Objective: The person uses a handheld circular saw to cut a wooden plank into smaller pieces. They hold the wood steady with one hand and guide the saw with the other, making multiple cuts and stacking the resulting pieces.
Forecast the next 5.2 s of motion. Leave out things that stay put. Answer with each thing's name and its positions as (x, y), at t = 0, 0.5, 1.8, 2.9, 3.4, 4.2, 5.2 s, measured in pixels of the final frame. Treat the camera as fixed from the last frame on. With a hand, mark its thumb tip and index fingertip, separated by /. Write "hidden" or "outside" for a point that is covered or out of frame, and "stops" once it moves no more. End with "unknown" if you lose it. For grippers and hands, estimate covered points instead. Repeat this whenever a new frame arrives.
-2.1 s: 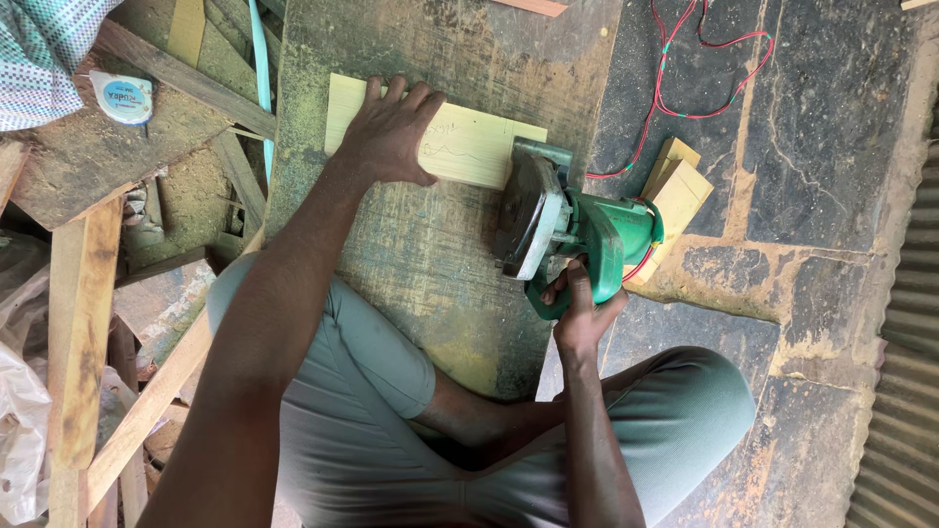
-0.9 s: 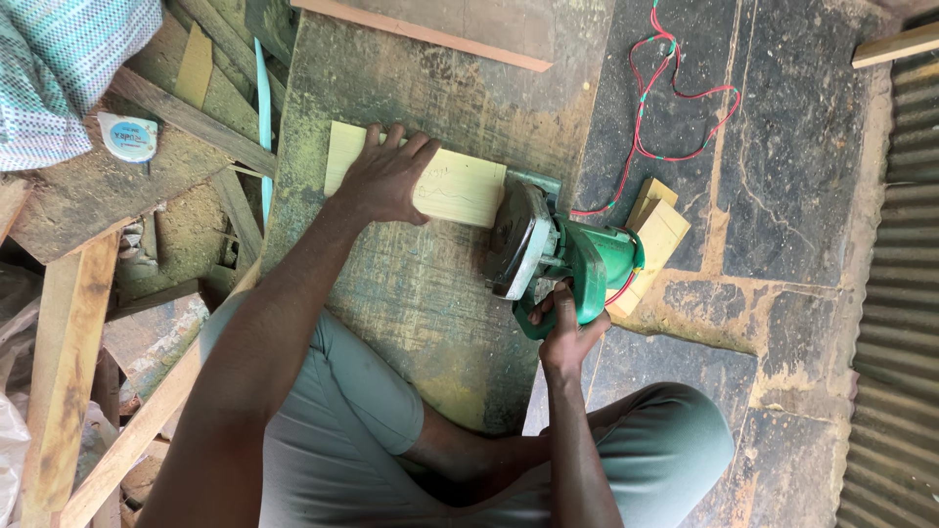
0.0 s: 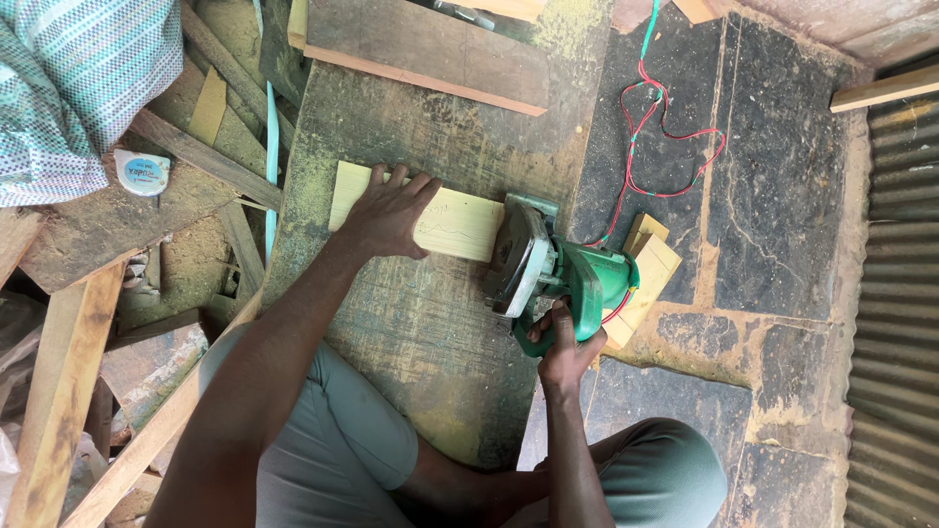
green handheld circular saw: (558, 276) (560, 269) (648, 252) (587, 305) (551, 303) (541, 285) (542, 275)
pale wooden plank with saw cuts: (434, 217) (434, 219) (430, 222) (414, 214) stops
left hand: (420, 264)/(431, 181) (418, 267)/(431, 184) (402, 268)/(446, 192) (407, 269)/(404, 182) (404, 263)/(412, 181) stops
right hand: (559, 305)/(555, 302) (559, 296)/(555, 294) (690, 261)/(675, 260) (606, 320)/(597, 314) (559, 330)/(555, 329) (548, 319)/(543, 317) (546, 307)/(541, 304)

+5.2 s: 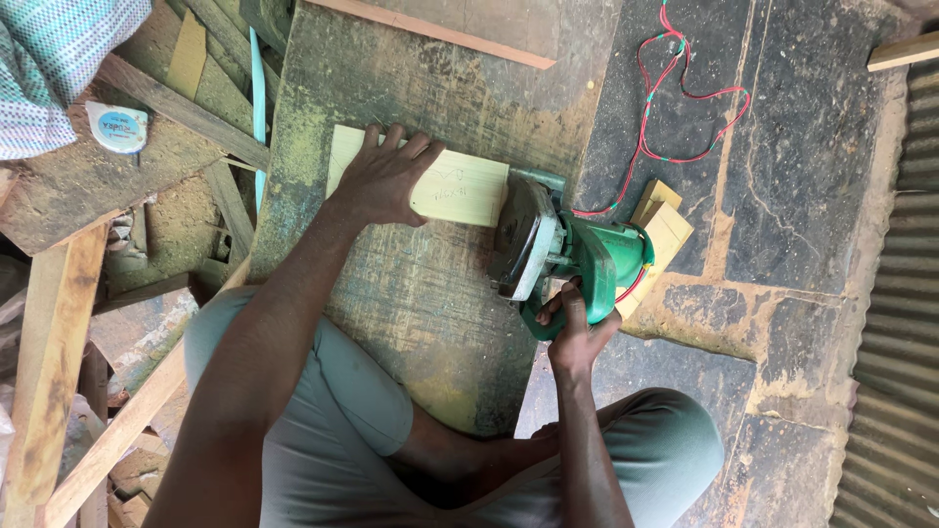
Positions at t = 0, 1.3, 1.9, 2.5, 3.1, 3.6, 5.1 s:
green handheld circular saw: (566, 254) (567, 208) (603, 192) (678, 268) (630, 311) (581, 308) (570, 274)
pale wooden plank with saw cuts: (434, 180) (433, 180) (429, 183) (421, 233) (432, 217) (436, 204) (436, 200)
left hand: (414, 234)/(436, 145) (412, 232)/(437, 146) (423, 241)/(433, 146) (421, 262)/(433, 223) (417, 271)/(443, 183) (426, 254)/(436, 168) (427, 252)/(440, 166)
right hand: (569, 289)/(563, 284) (574, 239)/(570, 235) (634, 207)/(625, 209) (717, 282)/(703, 281) (660, 325)/(650, 318) (590, 333)/(583, 328) (575, 308)/(568, 306)

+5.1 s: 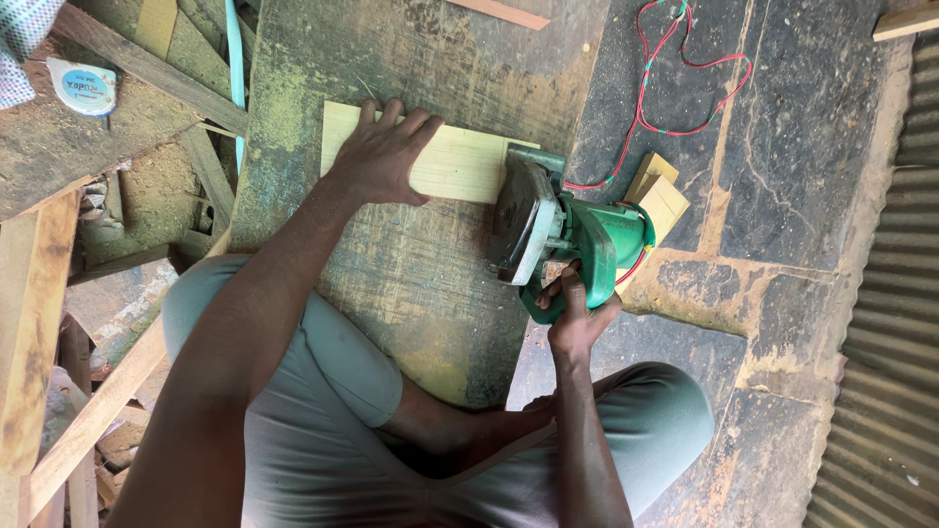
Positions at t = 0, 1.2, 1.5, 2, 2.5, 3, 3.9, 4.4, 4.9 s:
green handheld circular saw: (566, 235) (568, 206) (567, 195) (573, 168) (649, 206) (694, 224) (694, 230) (706, 235) (677, 240)
pale wooden plank with saw cuts: (428, 157) (430, 157) (429, 157) (431, 158) (423, 165) (408, 201) (417, 196) (465, 212) (425, 167)
left hand: (419, 212)/(433, 120) (416, 213)/(435, 123) (418, 210)/(436, 121) (416, 212)/(437, 124) (398, 209)/(440, 128) (390, 222)/(405, 187) (402, 226)/(444, 209) (482, 241)/(498, 236) (373, 223)/(430, 159)
right hand: (569, 270)/(563, 268) (570, 244)/(564, 238) (571, 232)/(565, 227) (580, 197)/(574, 195) (698, 214)/(684, 221) (747, 236)/(733, 243) (750, 239)/(735, 249) (759, 251)/(743, 258) (724, 248)/(711, 244)

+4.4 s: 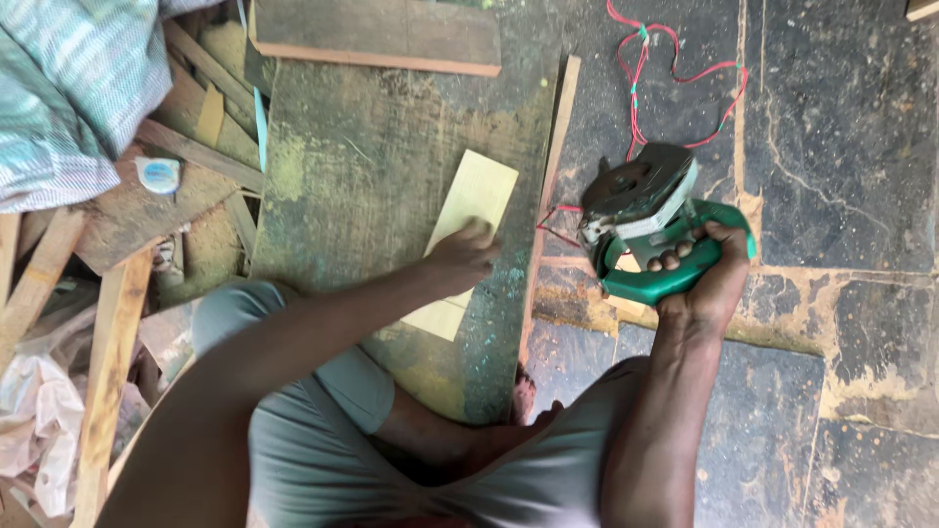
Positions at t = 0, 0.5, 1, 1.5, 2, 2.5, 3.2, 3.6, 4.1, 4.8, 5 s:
green handheld circular saw: (660, 220) (624, 227) (539, 257) (528, 266) (526, 260) (522, 248) (520, 244) (517, 245) (515, 243) (513, 237) (513, 233)
pale wooden plank with saw cuts: (459, 243) (414, 209) (410, 210) (409, 205) stops
left hand: (479, 268)/(492, 261) (377, 262)/(415, 201) (391, 253)/(391, 176) (403, 247)/(393, 172) stops
right hand: (715, 225)/(701, 236) (667, 226)/(657, 225) (557, 265)/(552, 261) (530, 283)/(529, 294) (531, 283)/(528, 291) (529, 276)/(527, 278) (526, 275)/(523, 276) (523, 274)/(522, 277) (523, 274)/(521, 275) (518, 266)/(521, 266) (517, 263)/(520, 262)

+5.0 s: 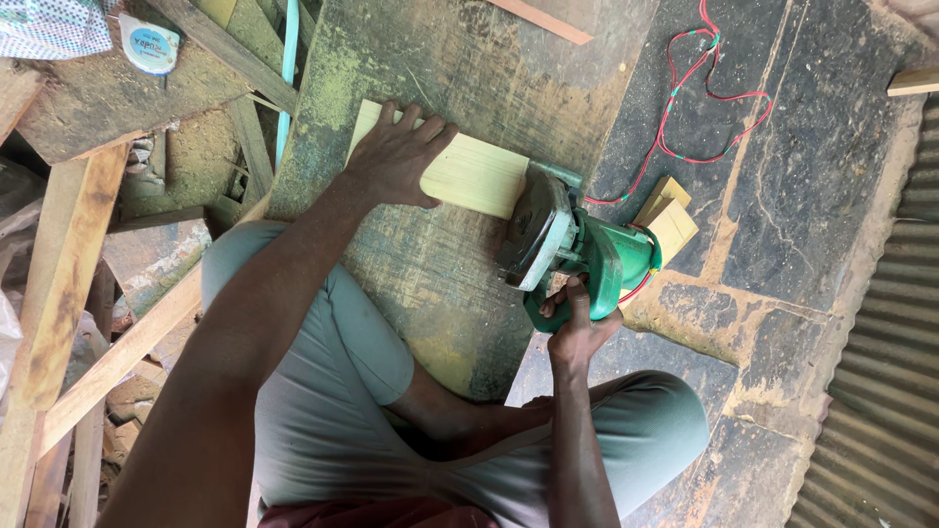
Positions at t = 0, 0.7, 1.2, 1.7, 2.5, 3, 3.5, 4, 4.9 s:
green handheld circular saw: (575, 246) (575, 228) (580, 216) (586, 205) (681, 251) (586, 223) (545, 185) stops
pale wooden plank with saw cuts: (455, 166) (452, 167) (452, 165) (450, 168) (438, 165) (318, 160) (332, 275) (356, 299) (470, 363)
left hand: (428, 211)/(446, 127) (426, 214)/(446, 130) (423, 214)/(446, 130) (423, 214)/(447, 131) (413, 205)/(434, 122) (317, 234)/(272, 112) (333, 355)/(264, 245) (360, 385)/(302, 271) (465, 423)/(460, 337)
right hand: (574, 281)/(572, 277) (579, 265)/(576, 261) (584, 252)/(581, 247) (589, 237)/(589, 234) (706, 265)/(687, 274) (637, 249)/(623, 242) (601, 215)/(595, 217) (599, 202)/(583, 195) (594, 218)/(559, 239)

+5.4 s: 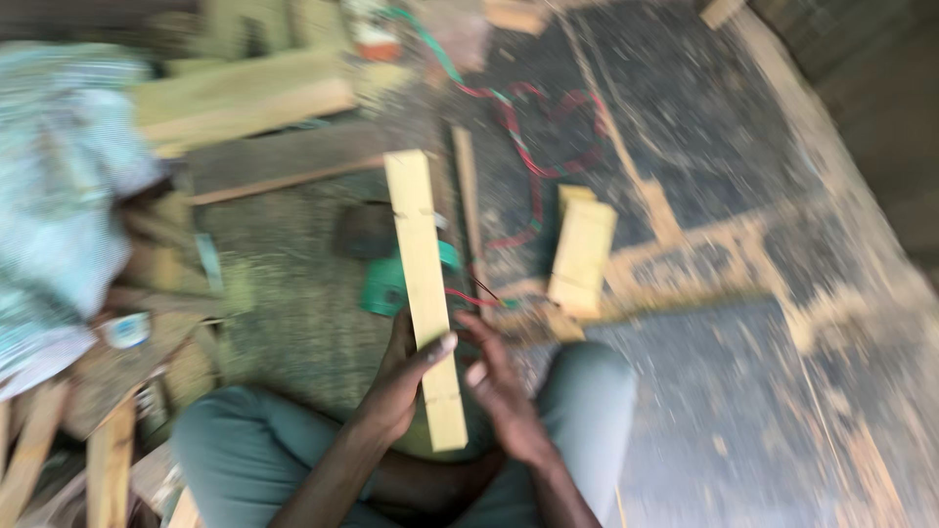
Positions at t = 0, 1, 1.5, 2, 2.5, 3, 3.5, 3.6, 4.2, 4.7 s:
green handheld circular saw: (389, 261) (389, 261) (389, 261) (389, 261) (389, 261) (389, 261) (389, 261) (389, 261) (366, 238) (375, 219)
pale wooden plank with saw cuts: (425, 298) (591, 244) (579, 232) stops
yellowish wooden plank: (242, 100) (242, 100) (242, 100) (200, 45) (188, 59) (248, 305) (245, 335) (243, 336) (242, 338) (271, 308)
left hand: (445, 339)/(437, 300) (236, 444)/(206, 415) (233, 389)/(211, 379) (255, 362)/(240, 356) (247, 359)/(232, 357) (252, 356)/(201, 325) (264, 364)/(235, 301) (263, 364)/(237, 303) (270, 367)/(243, 304) (302, 340)/(277, 276)
right hand: (474, 373)/(472, 315) (561, 273)/(604, 253) (524, 115)/(531, 91) (263, 68)/outside (242, 111)/(207, 24) (272, 338)/(265, 272) (421, 310)/(416, 295) (483, 260)/(476, 272) (448, 232)/(437, 236) (461, 221)/(457, 212)

